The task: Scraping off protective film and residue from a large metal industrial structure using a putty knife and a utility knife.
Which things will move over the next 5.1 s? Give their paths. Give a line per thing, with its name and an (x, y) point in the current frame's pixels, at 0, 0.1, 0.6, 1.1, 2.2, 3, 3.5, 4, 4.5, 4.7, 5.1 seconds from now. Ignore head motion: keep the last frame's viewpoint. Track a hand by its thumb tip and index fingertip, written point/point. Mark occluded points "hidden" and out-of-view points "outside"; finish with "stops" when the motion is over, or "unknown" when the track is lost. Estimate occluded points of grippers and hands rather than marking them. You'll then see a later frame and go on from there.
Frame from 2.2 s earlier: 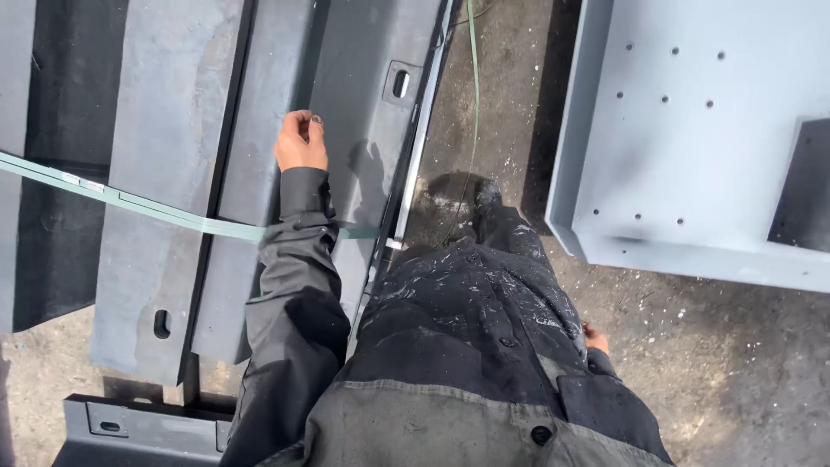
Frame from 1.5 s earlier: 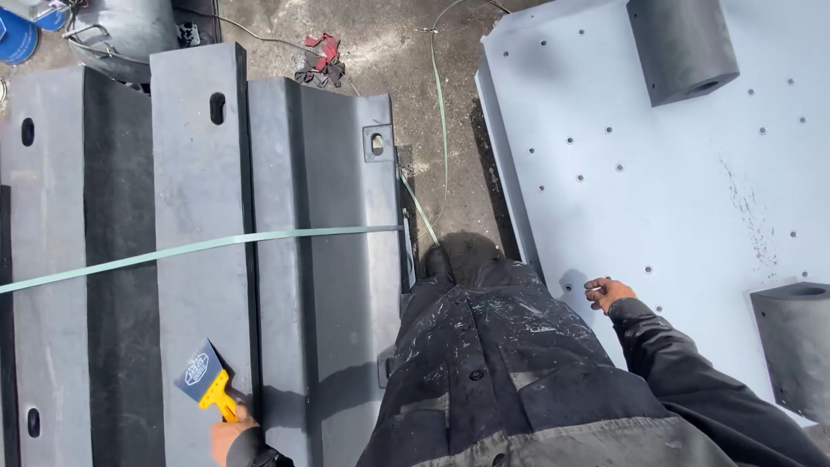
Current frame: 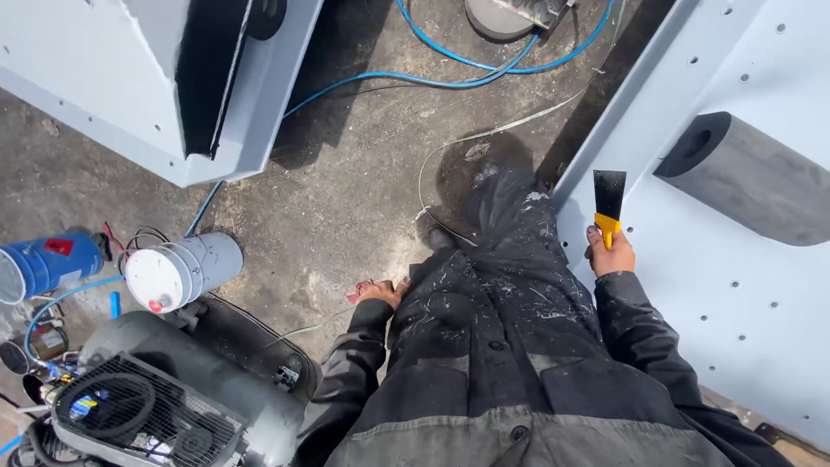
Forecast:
putty knife with yellow handle: (608, 213) (619, 203) (805, 41) outside hidden outside outside outside outside outside outside
left hand: (406, 283)/(390, 293) (420, 264)/(405, 274) (512, 26)/(514, 36) outside outside unknown
right hand: (585, 236)/(595, 239) (600, 213)/(613, 212) (770, 55)/(766, 69) outside unknown

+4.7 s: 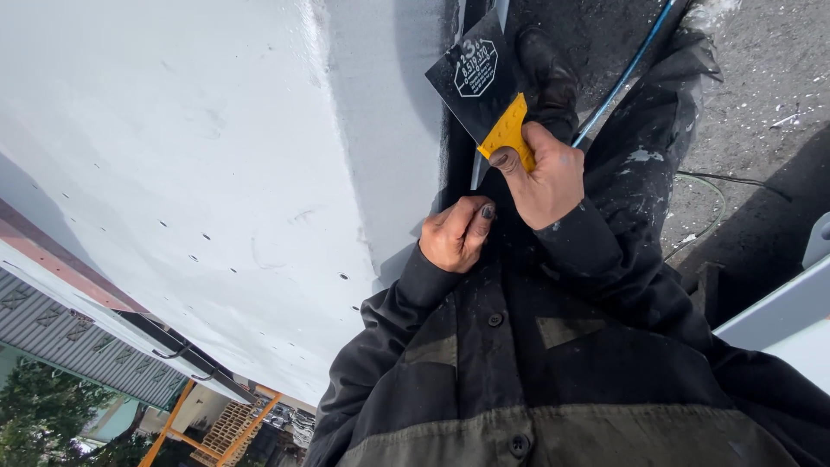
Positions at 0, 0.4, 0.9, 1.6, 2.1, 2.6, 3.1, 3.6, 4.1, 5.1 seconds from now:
putty knife with yellow handle: (495, 114) (490, 125) (492, 133) (468, 77) outside outside (717, 25) outside hidden outside
left hand: (487, 213)/(492, 211) (492, 213)/(499, 213) (474, 214)/(481, 215) (456, 200)/(468, 188) (467, 211)/(472, 206) (469, 237)/(473, 228) outside outside outside outside
right hand: (482, 141)/(504, 139) (487, 149)/(495, 165) (510, 171)/(481, 200) (481, 111)/(469, 148) outside/(465, 29) outside/(504, 28) (807, 48)/(663, 90) outside unknown

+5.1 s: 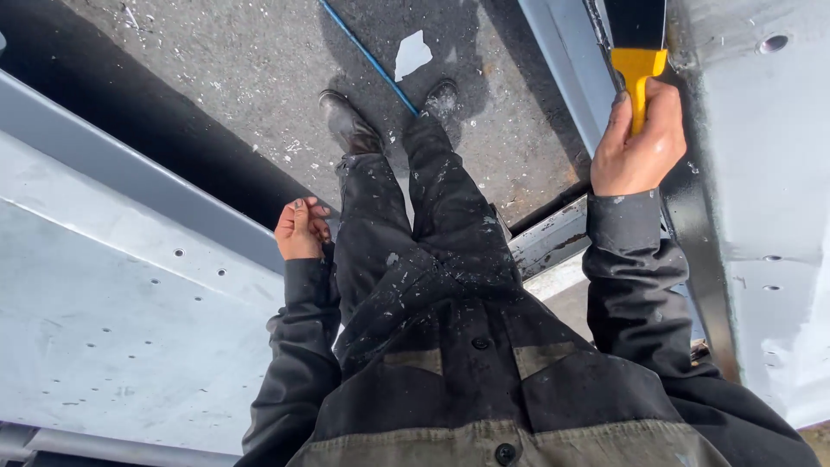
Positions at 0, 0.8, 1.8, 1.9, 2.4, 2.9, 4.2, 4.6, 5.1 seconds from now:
putty knife with yellow handle: (638, 52) outside (621, 79) (626, 57) outside outside outside outside outside
left hand: (293, 198)/(307, 199) (376, 155)/(391, 167) (466, 48)/(473, 31) (475, 53)/(482, 49) (403, 56)/(416, 55) (396, 71)/(409, 71) (345, 59)/(358, 70) (311, 48)/(326, 61) (316, 38)/(332, 51)
right hand: (627, 92)/(640, 78) (612, 32)/outside (602, 112)/(590, 120) (597, 90)/(581, 99) (576, 20)/outside (585, 42)/(592, 21) outside outside outside

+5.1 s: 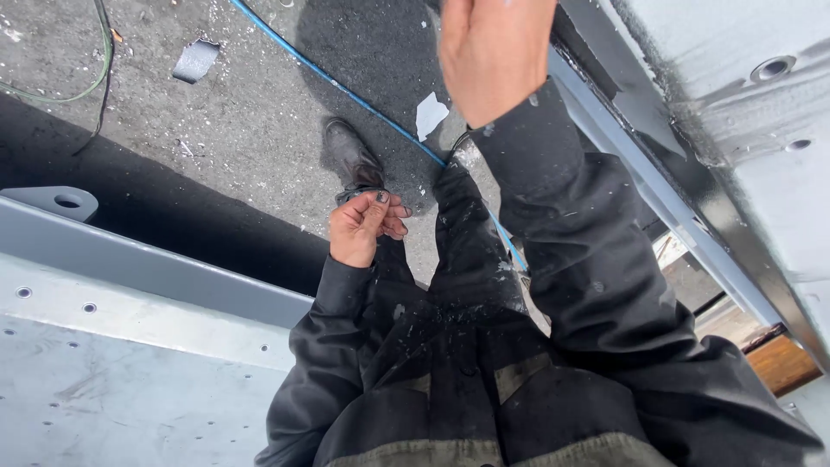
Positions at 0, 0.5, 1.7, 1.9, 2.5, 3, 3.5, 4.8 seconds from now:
putty knife with yellow handle: (563, 83) (509, 76) (586, 47) (575, 31) outside outside hidden outside
left hand: (383, 190)/(396, 193) (365, 192)/(380, 198) (465, 198)/(474, 212) (438, 207)/(450, 222) (380, 205)/(394, 219) (367, 209)/(379, 226) (364, 211)/(374, 227) outside
right hand: (499, 24)/outside (492, 135)/(500, 128) (588, 90)/(600, 52) (576, 75)/(583, 39) outside outside outside outside

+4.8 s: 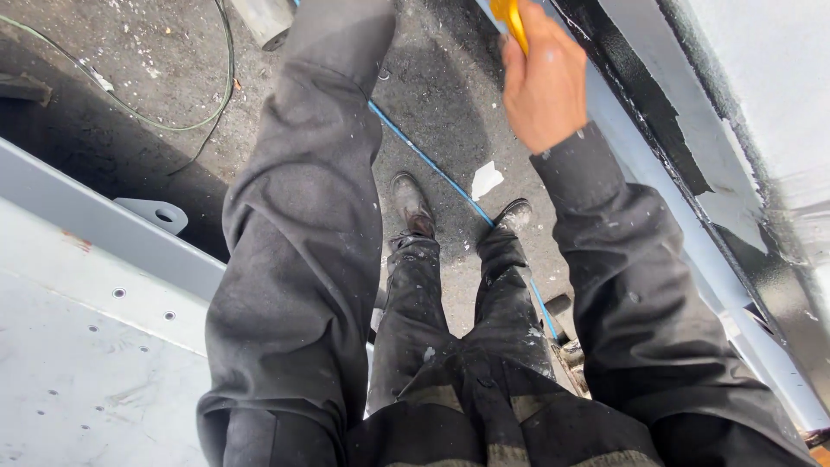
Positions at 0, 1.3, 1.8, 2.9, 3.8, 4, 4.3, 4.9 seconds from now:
putty knife with yellow handle: (507, 13) hidden hidden outside outside outside outside outside
wide curled piece of grey film: hidden hidden hidden outside (284, 32) outside outside outside
left hand: (283, 7)/(259, 4) (331, 229)/(353, 242) (289, 234)/(305, 242) outside outside outside outside outside

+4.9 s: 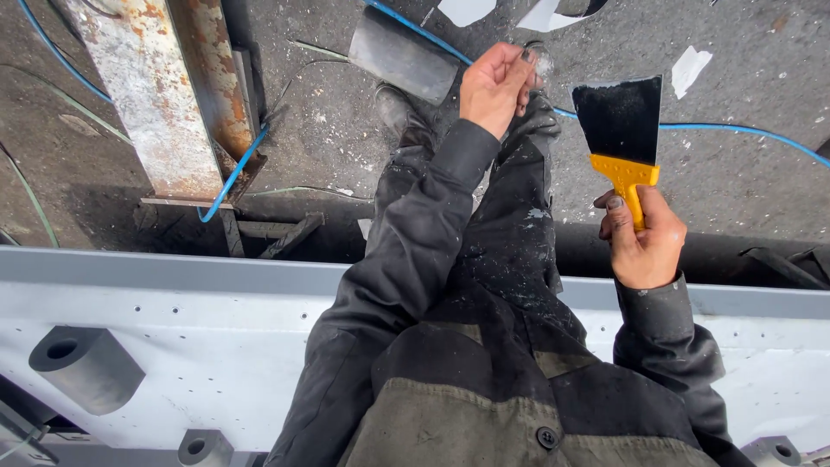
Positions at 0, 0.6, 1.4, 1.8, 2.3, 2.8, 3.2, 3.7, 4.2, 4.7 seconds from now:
putty knife with yellow handle: (624, 156) (773, 147) outside outside outside outside outside outside outside outside
left hand: (530, 61)/(532, 67) outside (511, 142)/(511, 135) (566, 144)/(574, 134) (564, 216)/(556, 209) (796, 184)/(794, 167) outside outside outside outside
right hand: (616, 206)/(610, 209) (765, 190)/(764, 187) outside outside outside outside outside outside outside outside

